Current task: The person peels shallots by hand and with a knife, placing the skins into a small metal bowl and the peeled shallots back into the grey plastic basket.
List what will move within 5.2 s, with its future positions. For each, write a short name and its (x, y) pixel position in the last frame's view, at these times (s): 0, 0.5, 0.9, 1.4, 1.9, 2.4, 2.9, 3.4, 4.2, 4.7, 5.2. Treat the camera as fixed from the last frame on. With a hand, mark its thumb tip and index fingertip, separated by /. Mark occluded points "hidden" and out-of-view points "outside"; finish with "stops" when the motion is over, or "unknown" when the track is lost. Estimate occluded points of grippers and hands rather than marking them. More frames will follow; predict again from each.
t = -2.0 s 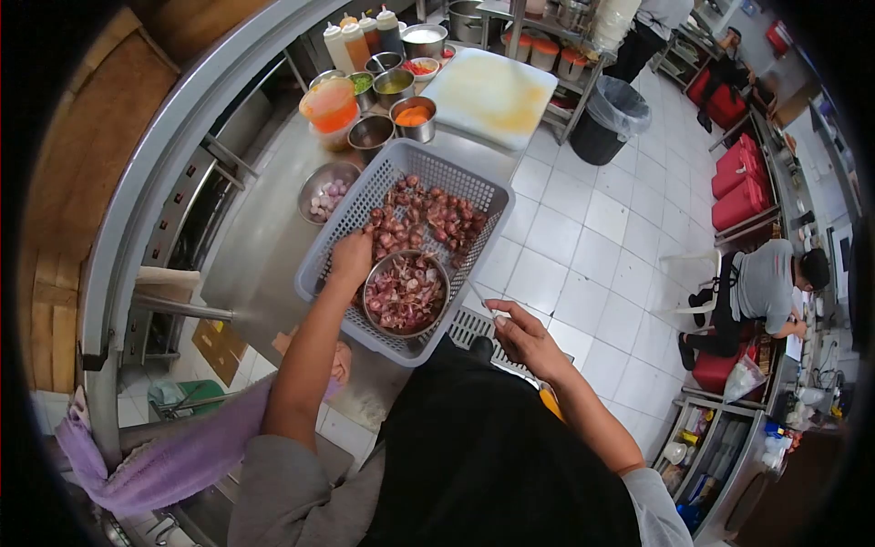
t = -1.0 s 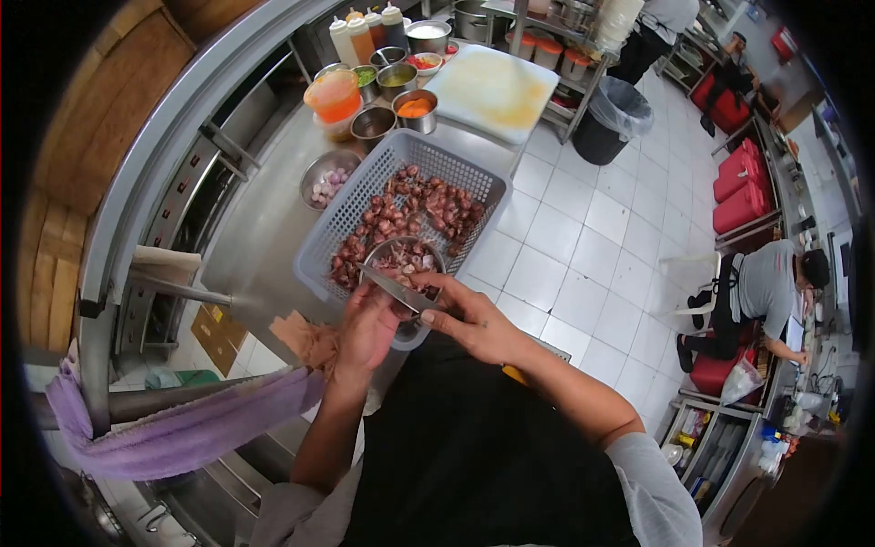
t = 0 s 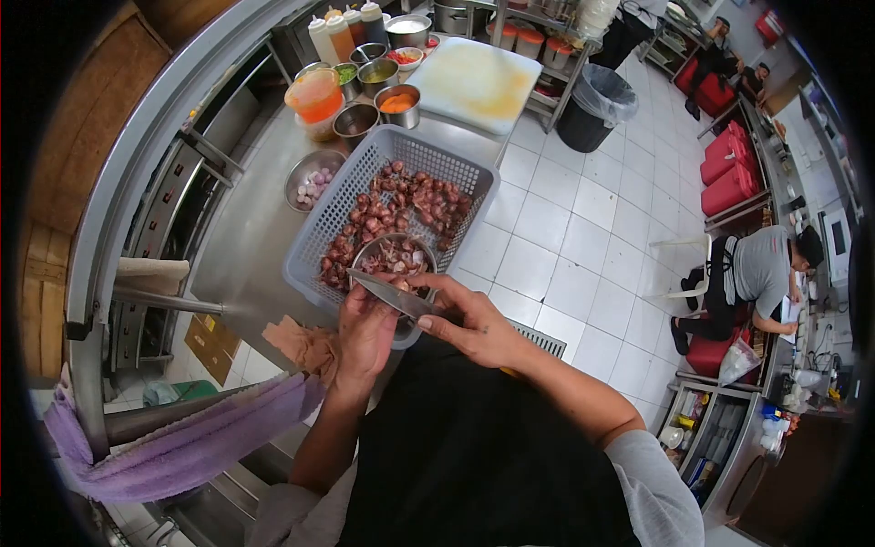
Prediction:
knife with yellow handle: (425, 310) (421, 304) (453, 320) (461, 316) (416, 300) (426, 304) (456, 317) (443, 311) (417, 310) (419, 313) (450, 327)
small red shallot: (381, 299) (395, 306) (404, 289) (385, 287) (381, 294) (397, 290) (393, 287) (379, 279) (375, 307) (373, 299) (391, 291)
left hand: (390, 298)/(385, 274) (399, 304)/(396, 281) (397, 290)/(404, 271) (373, 286)/(372, 271) (382, 289)/(380, 269) (395, 296)/(394, 276) (391, 291)/(391, 274) (370, 288)/(372, 272) (383, 302)/(379, 281) (388, 300)/(375, 274) (386, 300)/(375, 282)
right hand: (422, 322)/(414, 282) (418, 314)/(420, 288) (420, 283)/(419, 285) (422, 274)/(419, 269) (407, 306)/(403, 276) (412, 292)/(414, 283) (418, 277)/(419, 278) (415, 288)/(416, 280) (411, 322)/(404, 287) (415, 318)/(402, 281) (427, 302)/(405, 283)

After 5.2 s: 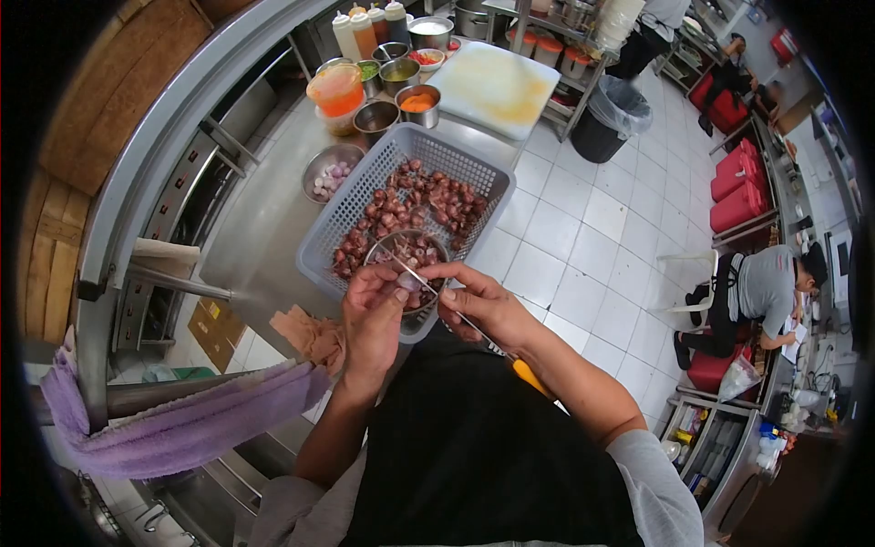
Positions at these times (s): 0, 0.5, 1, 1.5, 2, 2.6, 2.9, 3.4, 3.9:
knife with yellow handle: (465, 320) (457, 313) (457, 319) (451, 314) (451, 303) (449, 305) (448, 307) (447, 313) (462, 316)

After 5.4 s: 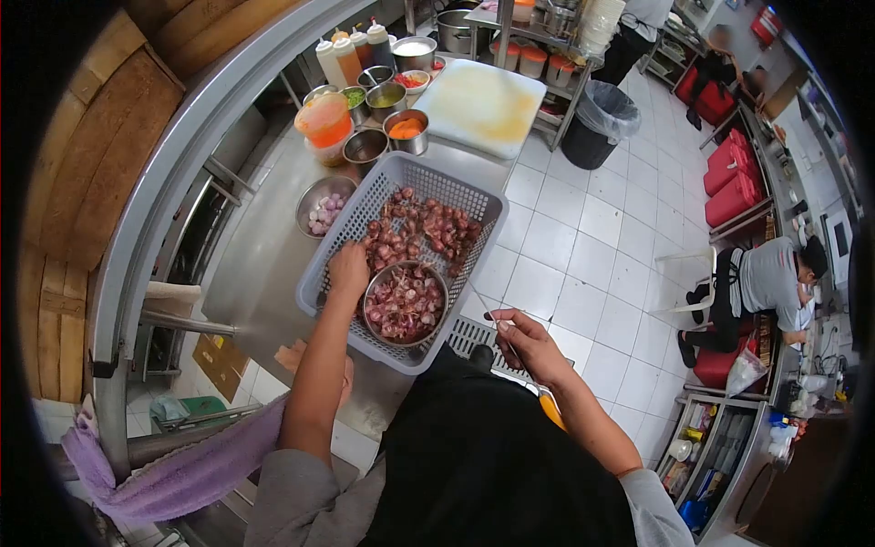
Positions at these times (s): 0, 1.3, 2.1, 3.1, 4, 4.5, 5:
knife with yellow handle: (514, 353) (444, 337) (466, 352) (432, 338) (432, 336) (459, 349) (465, 339)
small red shallot: hidden (397, 330) (416, 324) (396, 332) (407, 332) (408, 321) (387, 313)
left hand: (359, 256)/(362, 248) (402, 326)/(400, 299) (411, 327)/(412, 308) (399, 325)/(396, 305) (407, 337)/(402, 316) (402, 328)/(398, 310) (378, 321)/(377, 305)
right hand: (501, 323)/(489, 318) (437, 353)/(430, 308) (439, 321)/(432, 319) (427, 350)/(420, 311) (427, 332)/(433, 321) (427, 317)/(427, 317) (424, 305)/(419, 297)

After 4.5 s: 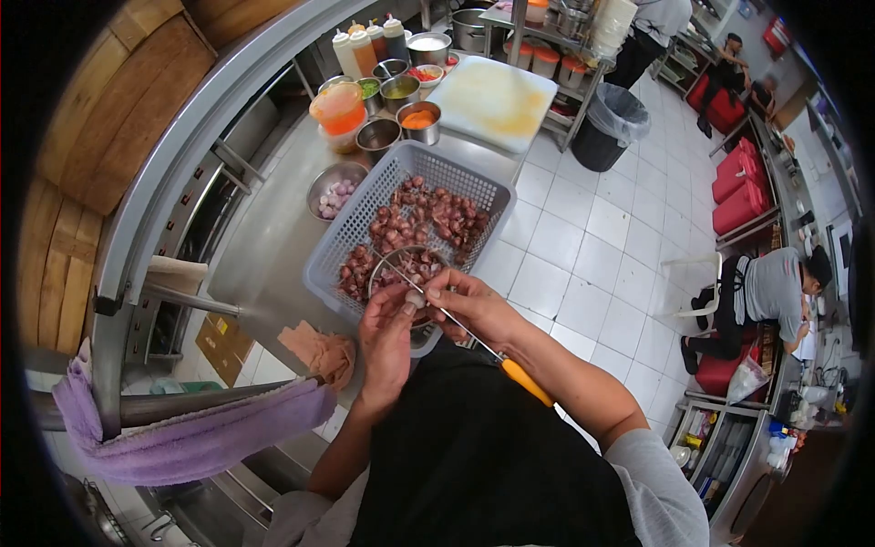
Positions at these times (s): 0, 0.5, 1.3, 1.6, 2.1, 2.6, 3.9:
knife with yellow handle: (462, 327) (469, 320) (429, 315) (439, 318) (438, 315) (445, 325) (478, 313)
small red shallot: (413, 298) (392, 291) (391, 312) (395, 302) (399, 304) (401, 305) (399, 290)
left hand: (406, 305)/(404, 287) (383, 298)/(383, 282) (392, 305)/(396, 280) (392, 307)/(397, 283) (398, 310)/(403, 284) (397, 308)/(400, 281) (394, 301)/(392, 278)
right hand: (432, 292)/(432, 294) (429, 284)/(425, 278) (423, 329)/(416, 291) (432, 322)/(418, 292) (434, 328)/(417, 288) (436, 323)/(417, 291) (451, 286)/(435, 258)

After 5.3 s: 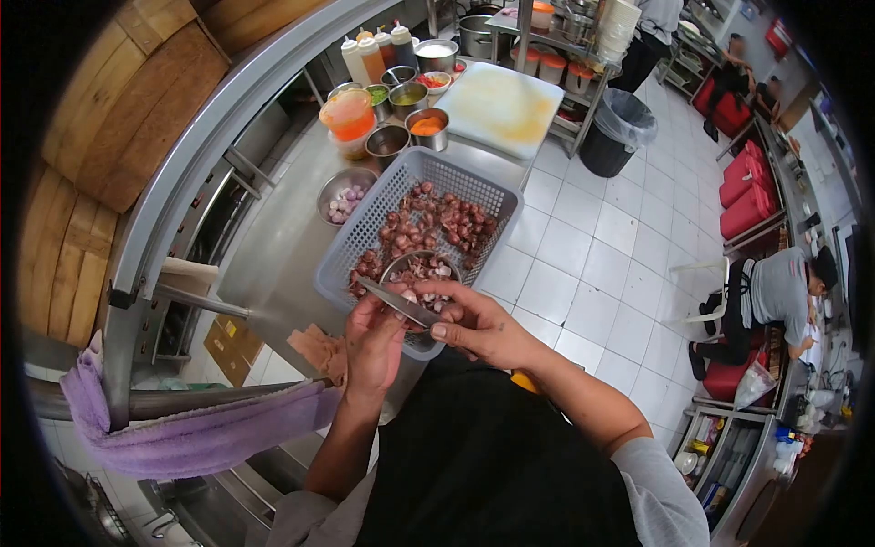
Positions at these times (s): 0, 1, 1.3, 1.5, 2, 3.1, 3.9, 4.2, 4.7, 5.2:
knife with yellow handle: (440, 323) (474, 315) (479, 326) (490, 330) (508, 350) (444, 311) (443, 315) (442, 313) (427, 301) (463, 319)
small red shallot: (392, 310) (386, 292) (329, 244) (316, 200) hidden hidden hidden hidden hidden hidden
small red shallot: hidden hidden hidden hidden hidden (399, 297) (399, 301) (404, 305) (416, 309) (415, 295)
left hand: (400, 310)/(399, 285) (378, 295)/(383, 278) (328, 241)/(325, 235) (319, 198)/(313, 193) (364, 260)/(366, 260) (406, 294)/(411, 271) (411, 301)/(410, 279) (417, 304)/(417, 284) (422, 308)/(421, 293) (410, 298)/(414, 280)
right hand: (436, 331)/(419, 287) (451, 293)/(438, 271) (453, 300)/(447, 282) (468, 306)/(461, 290) (484, 311)/(475, 303) (443, 320)/(434, 279) (441, 326)/(434, 284) (439, 325)/(436, 289) (427, 307)/(435, 291) (434, 285)/(433, 288)

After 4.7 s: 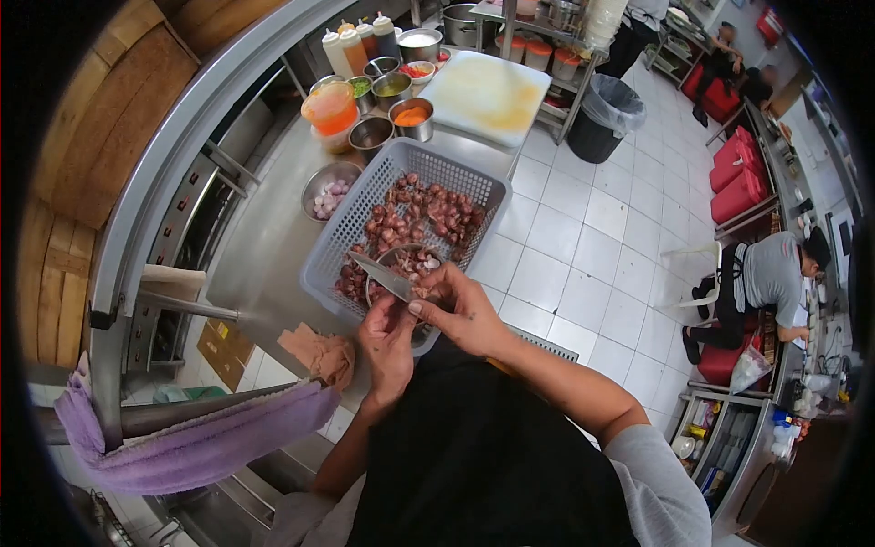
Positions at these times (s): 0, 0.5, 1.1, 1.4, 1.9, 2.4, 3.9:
knife with yellow handle: (416, 297) (453, 314) (415, 305) (416, 311) (412, 306) (455, 320) (429, 309)
small red shallot: (405, 305) (403, 291) (384, 302) (386, 308) (396, 312) (409, 290) (384, 296)
left hand: (410, 303)/(409, 288) (399, 294)/(401, 275) (383, 295)/(381, 278) (390, 298)/(388, 281) (400, 308)/(396, 290) (402, 295)/(407, 277) (395, 293)/(387, 273)
right hand: (415, 303)/(423, 286) (422, 280)/(421, 283) (413, 312)/(404, 279) (414, 322)/(406, 282) (409, 313)/(413, 290) (422, 283)/(424, 285) (422, 310)/(408, 276)

